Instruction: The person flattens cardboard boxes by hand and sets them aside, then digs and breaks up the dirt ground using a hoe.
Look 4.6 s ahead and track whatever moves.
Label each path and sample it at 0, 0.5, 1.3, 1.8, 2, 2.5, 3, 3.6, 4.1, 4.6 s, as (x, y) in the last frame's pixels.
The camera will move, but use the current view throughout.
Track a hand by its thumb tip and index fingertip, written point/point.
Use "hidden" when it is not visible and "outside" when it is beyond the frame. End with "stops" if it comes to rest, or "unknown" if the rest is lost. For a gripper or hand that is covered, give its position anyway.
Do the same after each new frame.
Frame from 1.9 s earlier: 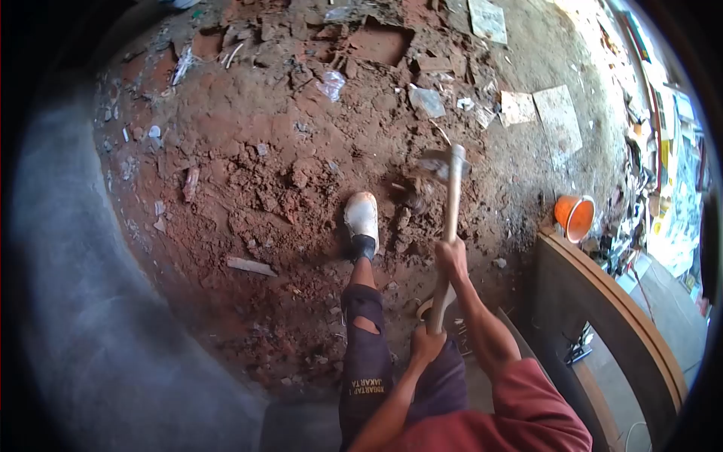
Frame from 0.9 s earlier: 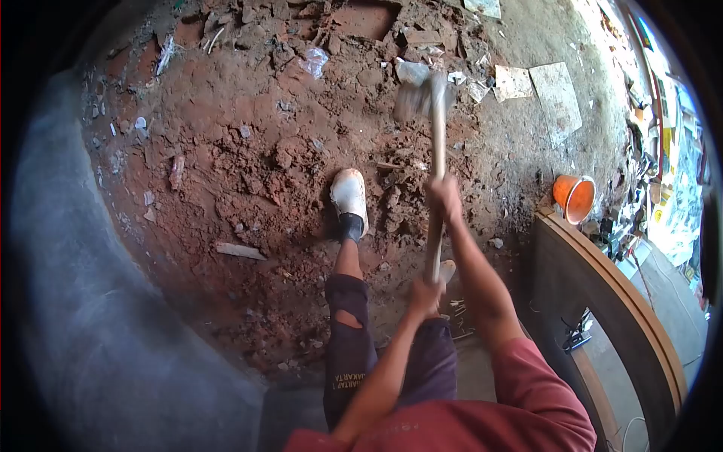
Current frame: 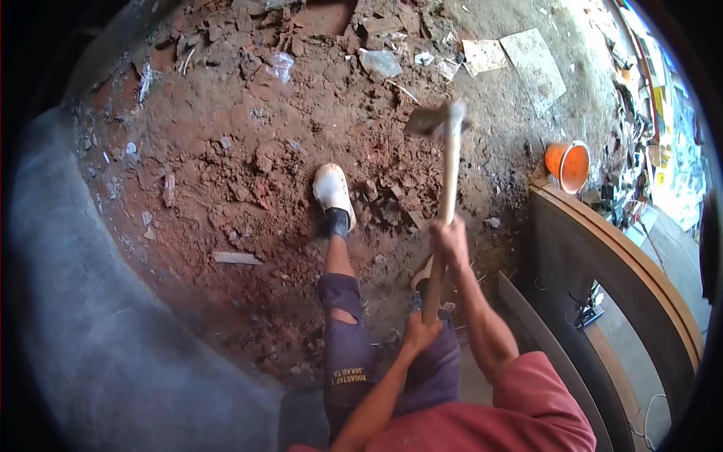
hoe with wooden handle: (450, 192) (457, 224) (489, 174) (435, 255) (471, 196) (466, 188) (477, 205) (497, 192) (483, 198) (459, 242)
left hand: (438, 317)/(434, 317) (430, 339)/(425, 335) (441, 284)/(435, 281) (426, 366)/(421, 366) (430, 313)/(423, 311) (429, 306)/(424, 302) (436, 314)/(430, 311) (457, 303)/(451, 300) (459, 310)/(455, 304) (444, 356)/(440, 357)
right hand: (435, 220)/(437, 220) (441, 250)/(442, 253) (469, 190)/(468, 192) (424, 282)/(426, 282) (454, 216)/(452, 220) (448, 215)/(447, 218) (461, 225)/(459, 228) (482, 213)/(480, 215) (472, 219)/(470, 221) (445, 270)/(448, 269)

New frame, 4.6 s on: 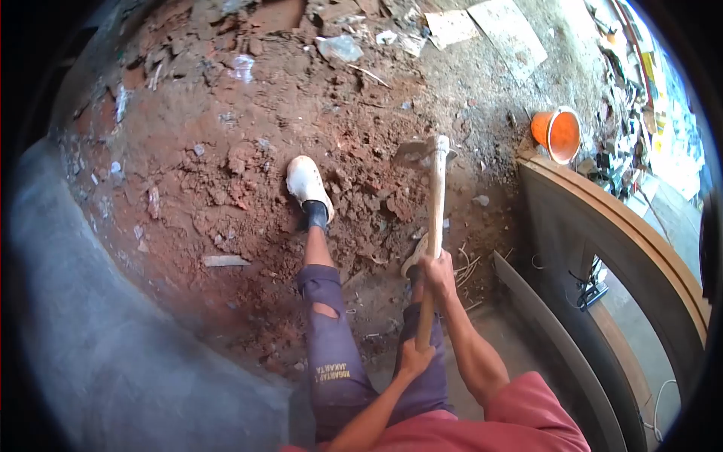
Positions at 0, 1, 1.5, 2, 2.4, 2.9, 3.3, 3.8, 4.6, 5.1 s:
hoe with wooden handle: (436, 224) (302, 124) (334, 178) (344, 204) (357, 219) (373, 200) (414, 298) (485, 316) (393, 263) (377, 234)
left hand: (431, 347)/(426, 348) (335, 251)/(334, 251) (368, 310)/(363, 299) (370, 333)/(370, 322) (379, 334)/(378, 332) (388, 313)/(386, 311) (435, 416)/(431, 418) (457, 418)/(451, 417) (387, 354)/(382, 351) (377, 327)/(373, 331)
right hand: (420, 256)/(424, 255) (285, 147)/(293, 154) (312, 211)/(317, 216) (327, 237)/(331, 240) (348, 244)/(351, 250) (359, 219)/(362, 226) (397, 342)/(403, 339) (449, 358)/(454, 359) (376, 293)/(379, 293) (360, 258)/(364, 259)

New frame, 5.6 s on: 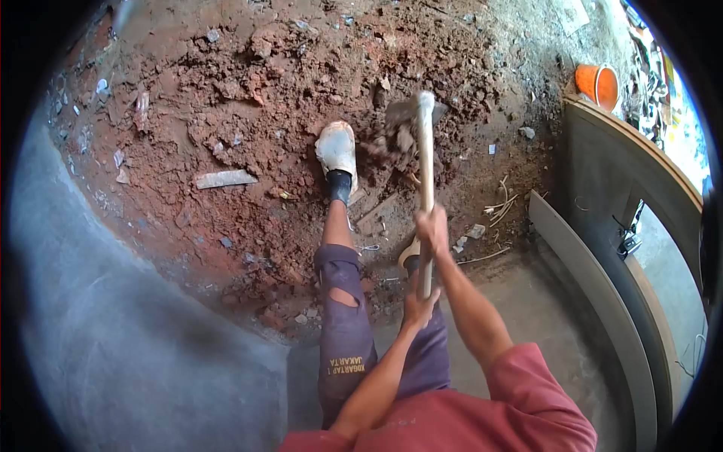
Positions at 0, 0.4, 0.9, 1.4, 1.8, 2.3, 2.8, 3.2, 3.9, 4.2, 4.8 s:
hoe with wooden handle: (427, 183) (452, 170) (476, 267) (469, 370) (403, 394) (420, 393) (466, 368) (475, 317) (401, 170) (409, 216) (426, 235)
left hand: (436, 286)/(430, 295) (446, 287)/(439, 293) (438, 361)/(428, 332) (190, 303)/(185, 276) (270, 333)/(274, 307) (244, 345)/(248, 332) (359, 387)/(357, 370) (453, 419)/(463, 386) (450, 282)/(447, 286) (464, 306)/(464, 309) (469, 324)/(468, 321)
right hand: (419, 209)/(423, 208) (441, 209)/(443, 206) (463, 287)/(464, 286) (448, 382)/(451, 380) (383, 405)/(382, 405) (405, 399)/(403, 400) (450, 381)/(449, 381) (455, 326)/(454, 321) (401, 209)/(405, 199) (415, 236)/(419, 226) (426, 261)/(429, 260)

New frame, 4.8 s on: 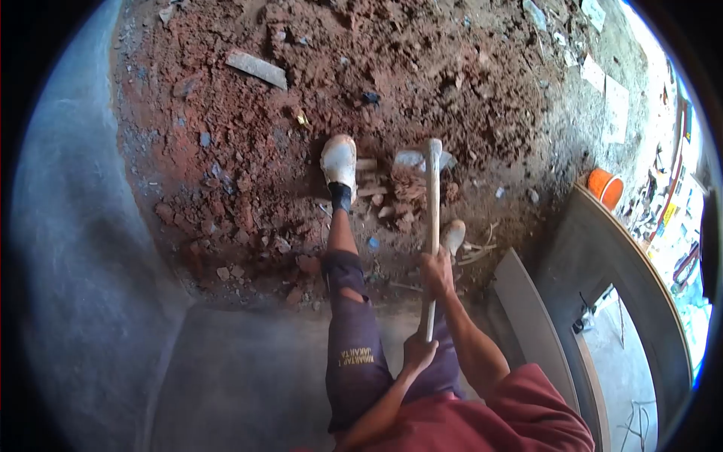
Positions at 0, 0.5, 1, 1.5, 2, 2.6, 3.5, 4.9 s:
hoe with wooden handle: (433, 224) (438, 214) (418, 255) (375, 292) (453, 261) (431, 264) (522, 377) (510, 345)
left hand: (435, 336)/(431, 334) (407, 324)/(400, 320) (395, 340)/(391, 340) (349, 379)/(343, 370) (402, 330)/(398, 320) (379, 346)/(372, 336) (373, 379)/(375, 372) (336, 386)/(342, 379)
right hand: (426, 247)/(427, 249) (422, 232)/(420, 240) (405, 263)/(407, 266) (361, 301)/(364, 299) (441, 259)/(439, 262) (412, 271)/(413, 272) (522, 365)/(524, 368) (506, 346)/(507, 349)

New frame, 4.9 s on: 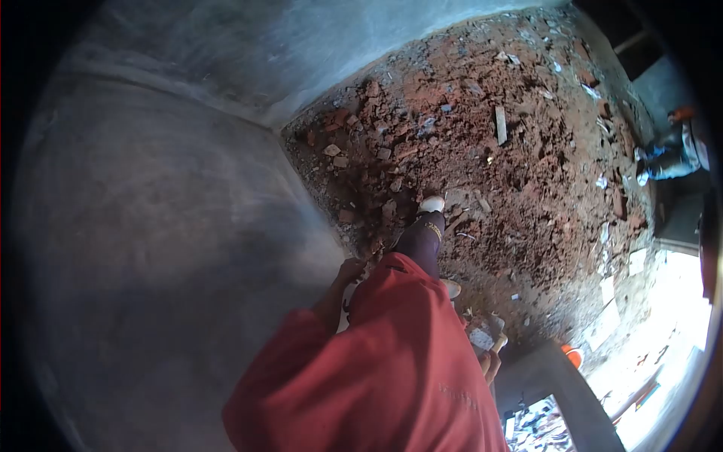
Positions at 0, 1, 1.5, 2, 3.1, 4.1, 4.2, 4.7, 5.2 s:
hoe with wooden handle: (495, 347) (524, 281) (519, 286) (516, 294) (501, 261) (512, 213) (512, 213) (489, 225) (527, 191)
left hand: (366, 256)/(364, 263) (338, 277)/(339, 281) (347, 258)/(349, 262) (350, 251)/(350, 251) (317, 193)/(321, 196) (397, 81)/(395, 91) (408, 76)/(406, 87) (455, 68)/(448, 78) (503, 96)/(505, 93)
right hand: (492, 346)/(490, 350) (515, 288)/(516, 290) (512, 287)/(512, 288) (510, 289)/(510, 290) (502, 253)/(501, 253) (520, 208)/(516, 206) (516, 209)/(514, 208) (495, 216)/(493, 215) (520, 189)/(522, 195)

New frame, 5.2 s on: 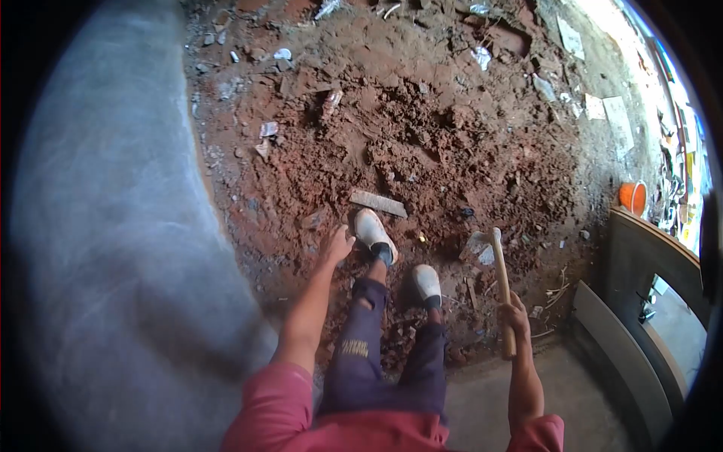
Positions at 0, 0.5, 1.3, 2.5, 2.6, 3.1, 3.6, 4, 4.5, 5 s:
hoe with wooden handle: (503, 280) (493, 259) (495, 266) (461, 269) (456, 255) (459, 112) (450, 146) (423, 208) (419, 195) (422, 184)
narrow gray plank piece: (378, 203) (384, 205) (560, 162) hidden hidden hidden hidden hidden hidden hidden
left hand: (353, 235)/(345, 222) (371, 202)/(376, 193) (535, 181)/(526, 168) (449, 345)/(445, 337) (442, 351)/(438, 340) (452, 200)/(447, 204) (441, 244)/(436, 245) (437, 313)/(433, 313) (428, 291)/(425, 290) (430, 283)/(428, 283)
right hand: (501, 304)/(504, 289) (497, 287)/(505, 271) (491, 281)/(495, 270) (448, 276)/(452, 282) (441, 272)/(445, 279) (447, 132)/(449, 139) (433, 171)/(438, 174) (413, 242)/(418, 239) (409, 218)/(413, 221) (413, 210)/(418, 212)

